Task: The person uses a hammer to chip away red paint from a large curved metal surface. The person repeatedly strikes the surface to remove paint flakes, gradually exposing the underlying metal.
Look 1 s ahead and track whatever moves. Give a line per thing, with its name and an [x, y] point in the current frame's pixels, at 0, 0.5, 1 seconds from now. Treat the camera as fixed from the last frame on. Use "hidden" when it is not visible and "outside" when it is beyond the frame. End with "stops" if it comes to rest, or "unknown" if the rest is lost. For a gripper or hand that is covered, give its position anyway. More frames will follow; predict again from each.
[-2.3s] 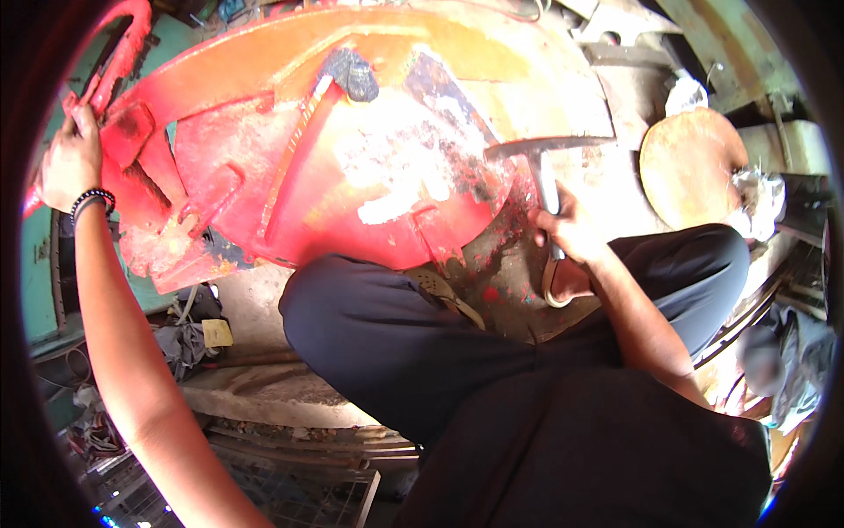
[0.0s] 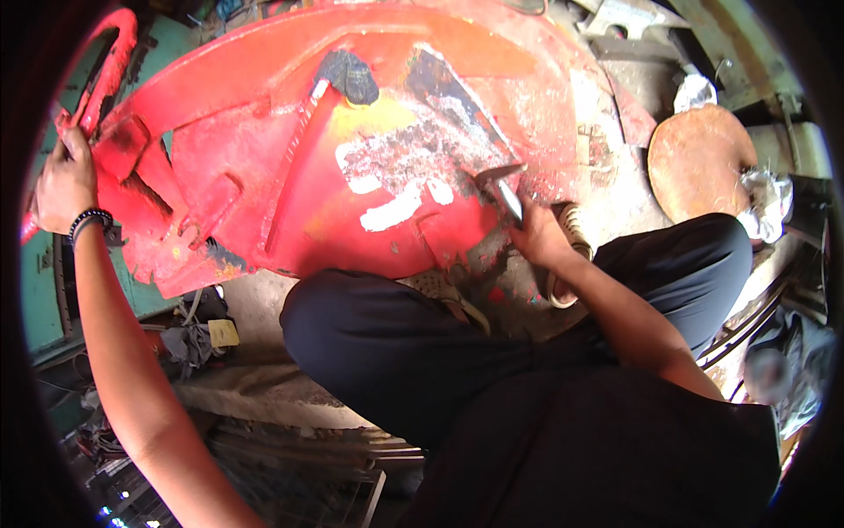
metal chipping hammer: [505, 193] [512, 172] [512, 173]

